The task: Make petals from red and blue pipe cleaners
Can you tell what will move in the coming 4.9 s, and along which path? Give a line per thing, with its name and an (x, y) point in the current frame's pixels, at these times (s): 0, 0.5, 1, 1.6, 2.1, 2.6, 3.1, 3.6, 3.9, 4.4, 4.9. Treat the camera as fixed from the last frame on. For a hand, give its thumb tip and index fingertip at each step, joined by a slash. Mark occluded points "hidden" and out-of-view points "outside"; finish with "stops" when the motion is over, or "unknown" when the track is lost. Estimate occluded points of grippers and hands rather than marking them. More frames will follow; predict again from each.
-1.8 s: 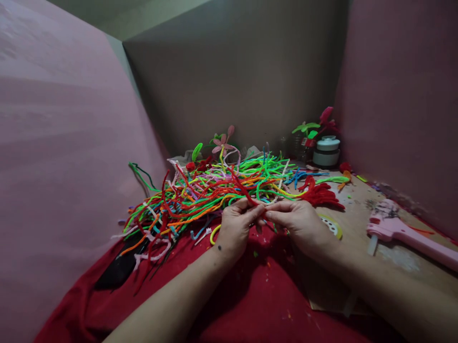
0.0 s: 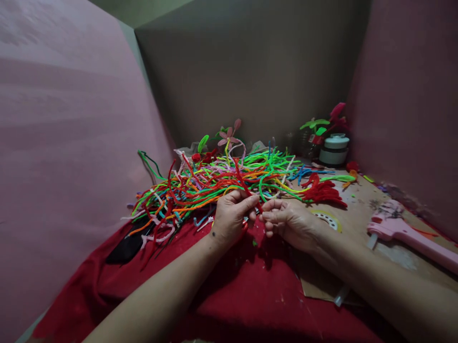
red pipe cleaner: (254, 202) (254, 198) (266, 206) (274, 197) (268, 191) (261, 197) (265, 200) (267, 200) (269, 198) (276, 194) (273, 195)
left hand: (323, 194)/(321, 200) (326, 197)/(320, 203) (322, 189)/(317, 190) (321, 169)/(310, 177) (288, 159)/(283, 163) (327, 187)/(317, 198) (331, 198)/(322, 206) (334, 197)/(323, 206) (332, 198)/(328, 203) (327, 200)/(335, 188) (329, 207)/(325, 213)
right hand: (327, 219)/(331, 209) (322, 213)/(328, 217) (322, 215)/(331, 222) (323, 213)/(332, 221) (331, 202)/(339, 208) (327, 203)/(329, 212) (326, 211)/(328, 221) (329, 209)/(332, 216) (330, 206)/(334, 214) (334, 205)/(338, 210) (332, 214)/(335, 218)

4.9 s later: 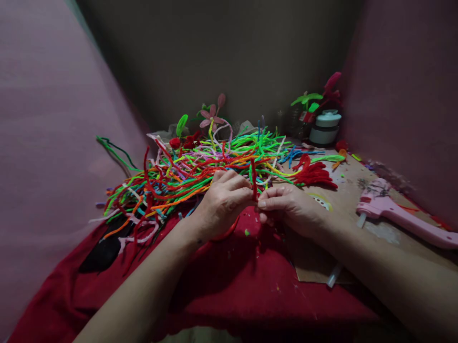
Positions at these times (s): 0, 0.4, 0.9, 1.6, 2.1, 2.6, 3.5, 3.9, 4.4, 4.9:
red pipe cleaner: (255, 191) (241, 211) (245, 199) (248, 188) (250, 188) (250, 200) (259, 216) (263, 214) (261, 204) (266, 192)
left hand: (320, 199)/(316, 205) (320, 204)/(309, 212) (321, 199)/(323, 196) (315, 188)/(310, 195) (314, 196)/(311, 204) (316, 197)/(311, 208) (317, 193)/(316, 198) (325, 190)/(319, 202) (319, 182)/(314, 194) (338, 211)/(327, 212)
right hand: (324, 205)/(327, 210) (327, 207)/(326, 219) (322, 198)/(327, 207) (321, 198)/(323, 206) (322, 200)/(317, 203) (320, 200)/(320, 205) (317, 205)/(317, 207) (317, 210)/(317, 215) (320, 199)/(320, 200) (324, 191)/(332, 195)

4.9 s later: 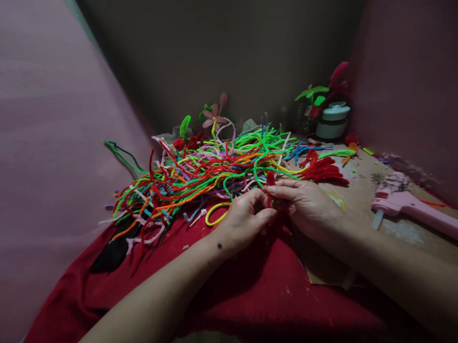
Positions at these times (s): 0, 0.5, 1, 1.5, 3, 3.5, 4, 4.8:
left hand: (345, 208)/(334, 209) (337, 208)/(349, 208) (334, 203)/(344, 200) (326, 202)/(329, 202) (326, 207)/(326, 214) (330, 199)/(324, 186) (339, 199)/(325, 198) (337, 203)/(326, 193)
right hand: (330, 188)/(339, 192) (338, 183)/(346, 182) (336, 193)/(343, 195) (330, 195)/(338, 200) (333, 205)/(336, 209) (329, 199)/(335, 202) stops

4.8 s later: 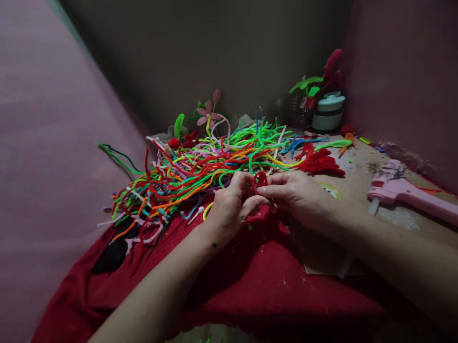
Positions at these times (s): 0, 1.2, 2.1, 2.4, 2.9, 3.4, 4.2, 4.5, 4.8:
red pipe cleaner: (260, 182) (266, 190) (266, 190) (266, 189) (269, 193) (266, 195) (269, 195) (265, 189) (263, 191)
left hand: (330, 197)/(320, 187) (320, 208)/(326, 206) (332, 199)/(334, 209) (332, 194)/(332, 205) (333, 195)/(325, 198) (329, 205)/(321, 201) (333, 199)/(326, 198) (329, 194)/(325, 199) (326, 193)/(320, 199)
right hand: (322, 190)/(331, 198) (328, 190)/(335, 191) (328, 174)/(326, 180) (330, 172)/(328, 168) (327, 174)/(326, 179) (330, 179)/(330, 179) (326, 183)/(331, 178) (322, 188)/(326, 184) (325, 194)/(327, 185)

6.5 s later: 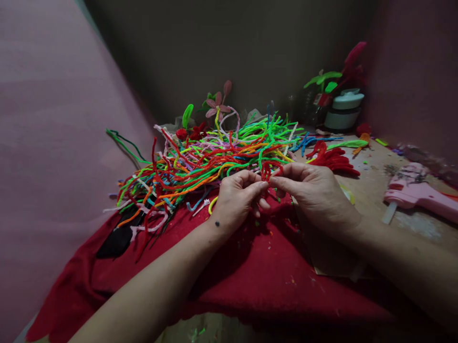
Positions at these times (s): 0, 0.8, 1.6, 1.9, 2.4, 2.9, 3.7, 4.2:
red pipe cleaner: (268, 173) (270, 177) (280, 192) (281, 188) (272, 176) (266, 181) (266, 189) (265, 189)
left hand: (338, 181)/(330, 185) (333, 185)/(343, 182) (338, 203)/(343, 200) (339, 208)/(346, 198) (342, 188)/(340, 196) (336, 183)/(333, 179) (334, 182)/(333, 187) (331, 180)/(325, 188)
right hand: (336, 177)/(340, 183) (336, 178)/(338, 184) (339, 172)/(345, 182) (342, 167)/(352, 179) (338, 173)/(340, 179) (329, 182)/(337, 199) (329, 197)/(334, 210) (330, 194)/(335, 204)

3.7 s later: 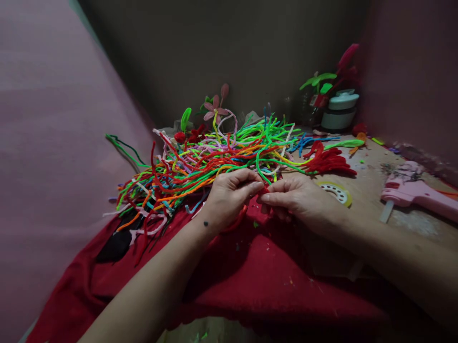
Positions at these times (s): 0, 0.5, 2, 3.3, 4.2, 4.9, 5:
red pipe cleaner: (263, 191) (262, 191) (260, 194) (262, 209) (256, 204) (266, 183) (267, 182)
left hand: (330, 183)/(330, 189) (327, 181)/(322, 190) (324, 183)/(323, 189) (329, 198)/(332, 205) (326, 175)/(314, 186) (333, 178)/(326, 192) (340, 196)/(330, 204)
right hand: (326, 198)/(331, 211) (326, 195)/(332, 205) (325, 200)/(332, 211) (326, 209)/(338, 215) (320, 199)/(335, 208) (328, 183)/(341, 195) (329, 181)/(342, 193)

